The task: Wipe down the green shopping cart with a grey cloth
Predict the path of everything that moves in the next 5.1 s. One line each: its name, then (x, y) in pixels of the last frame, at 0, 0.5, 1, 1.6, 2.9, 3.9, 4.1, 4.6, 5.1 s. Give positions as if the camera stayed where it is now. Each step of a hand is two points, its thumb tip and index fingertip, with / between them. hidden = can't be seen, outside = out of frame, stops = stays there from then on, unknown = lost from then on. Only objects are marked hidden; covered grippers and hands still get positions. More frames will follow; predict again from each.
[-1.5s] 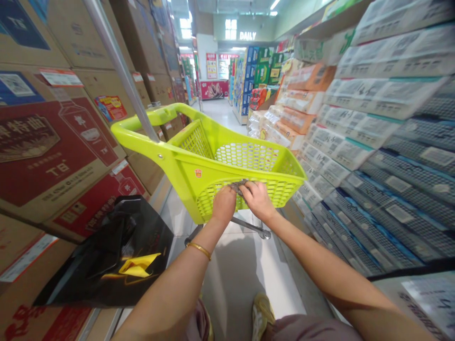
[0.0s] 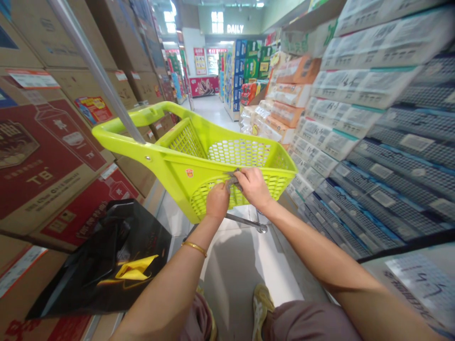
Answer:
grey cloth: (233, 179) (236, 191) (233, 176) (237, 200) (236, 188) (237, 196) (235, 181) (242, 201) (239, 176)
left hand: (225, 189)/(227, 183) (226, 189)/(228, 182) (225, 189)/(227, 183) (227, 191)/(228, 182) (233, 193)/(230, 194) stops
right hand: (237, 179)/(233, 174) (236, 197)/(234, 194) (239, 179)/(234, 174) (237, 207)/(236, 205) (239, 188)/(235, 184) (240, 197)/(235, 193) (242, 183)/(237, 178) (241, 210)/(239, 209) (244, 179)/(240, 172)

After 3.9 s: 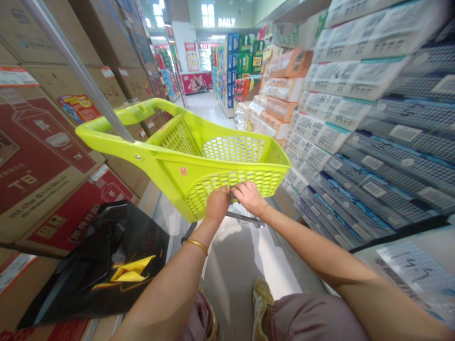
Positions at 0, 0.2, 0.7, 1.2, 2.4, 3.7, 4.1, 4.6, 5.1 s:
grey cloth: (233, 193) (230, 178) (238, 198) (234, 173) (223, 177) (220, 173) (224, 173) (228, 172) (232, 195)
right hand: (235, 194)/(231, 190) (237, 180)/(232, 175) (237, 207)/(236, 206) (239, 176)/(235, 169) (226, 182)/(226, 171) (230, 184)/(217, 171) (231, 182)/(220, 168) (232, 183)/(224, 173) (232, 202)/(229, 198)

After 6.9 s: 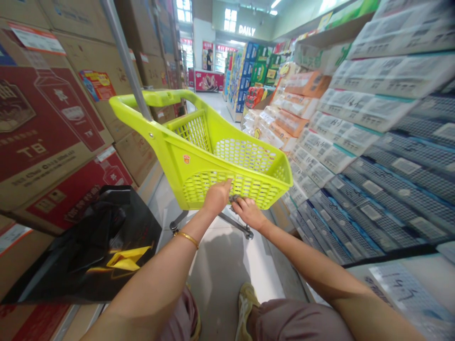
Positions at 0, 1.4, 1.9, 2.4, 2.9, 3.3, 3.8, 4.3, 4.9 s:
grey cloth: (234, 200) (243, 181) (241, 193) (238, 193) (241, 190) (238, 203) (246, 179) (237, 204) (239, 192)
left hand: (230, 187)/(231, 181) (233, 192)/(235, 192) (231, 194)/(234, 195) (230, 194)/(234, 194) (230, 194)/(232, 195) stops
right hand: (235, 208)/(231, 203) (249, 184)/(244, 177) (243, 200)/(239, 194) (242, 200)/(235, 193) (244, 193)/(238, 186) (237, 212)/(234, 206) (249, 184)/(243, 176) (239, 213)/(234, 209) (241, 197)/(235, 191)

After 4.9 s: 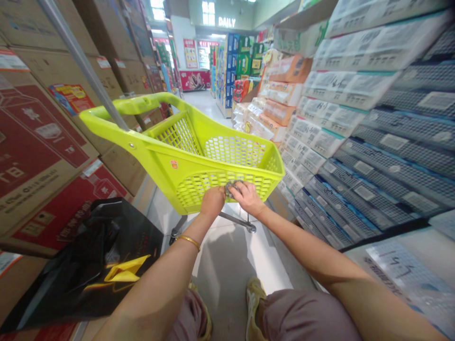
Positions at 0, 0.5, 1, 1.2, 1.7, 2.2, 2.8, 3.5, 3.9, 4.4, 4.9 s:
grey cloth: (231, 189) (235, 178) (239, 172) (240, 171) (241, 172) (239, 201) (239, 177) (243, 169) (237, 197) (241, 169) (239, 195)
left hand: (222, 192)/(223, 194) (222, 191)/(221, 190) (234, 185)/(233, 182) (233, 183)/(232, 184) stops
right hand: (233, 195)/(227, 189) (240, 184)/(232, 177) (243, 177)/(235, 169) (242, 181)/(233, 174) (246, 179)/(238, 169) (244, 203)/(239, 199) (244, 183)/(239, 175) (249, 173)/(244, 165) (241, 202)/(235, 197) (246, 174)/(240, 166) (243, 201)/(236, 196)

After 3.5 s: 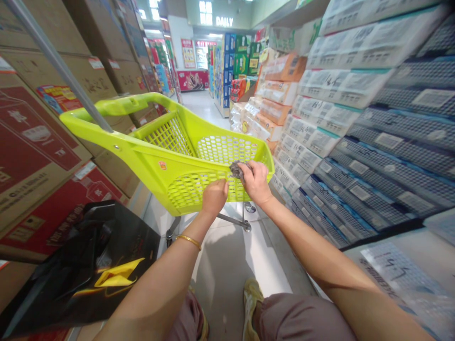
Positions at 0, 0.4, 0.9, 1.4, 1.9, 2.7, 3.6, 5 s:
grey cloth: (237, 170) (233, 198) (235, 170) (234, 196) (240, 173) (240, 195) (240, 198) (242, 177)
left hand: (227, 183)/(225, 187) (227, 183)/(225, 187) (227, 185)/(225, 187) (226, 185)/(225, 186) (235, 184)/(233, 187) (237, 182)/(232, 190) (237, 182)/(231, 191) (234, 184)/(230, 189)
right hand: (243, 174)/(237, 166) (236, 203)/(230, 198) (240, 176)/(234, 167) (238, 202)/(232, 197) (245, 181)/(240, 172) (244, 199)/(239, 193) (243, 205)/(238, 200) (247, 181)/(241, 172)

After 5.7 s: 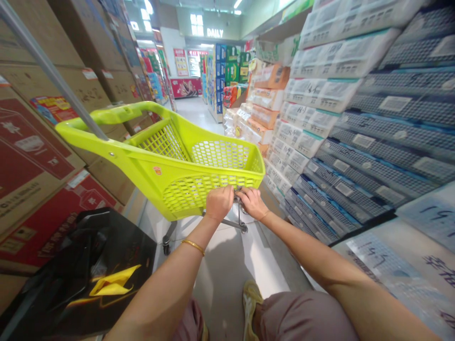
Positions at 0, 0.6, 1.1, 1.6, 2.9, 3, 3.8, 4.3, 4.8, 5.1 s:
grey cloth: (239, 193) (244, 180) (245, 197) (244, 187) (246, 169) (247, 169) (252, 172) (234, 170) stops
left hand: (232, 190)/(230, 191) (236, 187)/(236, 189) (238, 187)/(235, 191) (236, 188)/(235, 192) (237, 187)/(235, 192) (239, 188)/(235, 193) (224, 169)/(226, 171) (224, 169)/(225, 173) (222, 172)/(224, 174) (221, 173)/(224, 173)
right hand: (241, 200)/(235, 194) (248, 185)/(243, 178) (245, 198)/(241, 194) (246, 192)/(241, 187) (251, 175)/(247, 163) (250, 174)/(247, 162) (252, 175)/(249, 169) (234, 173)/(230, 167) stops

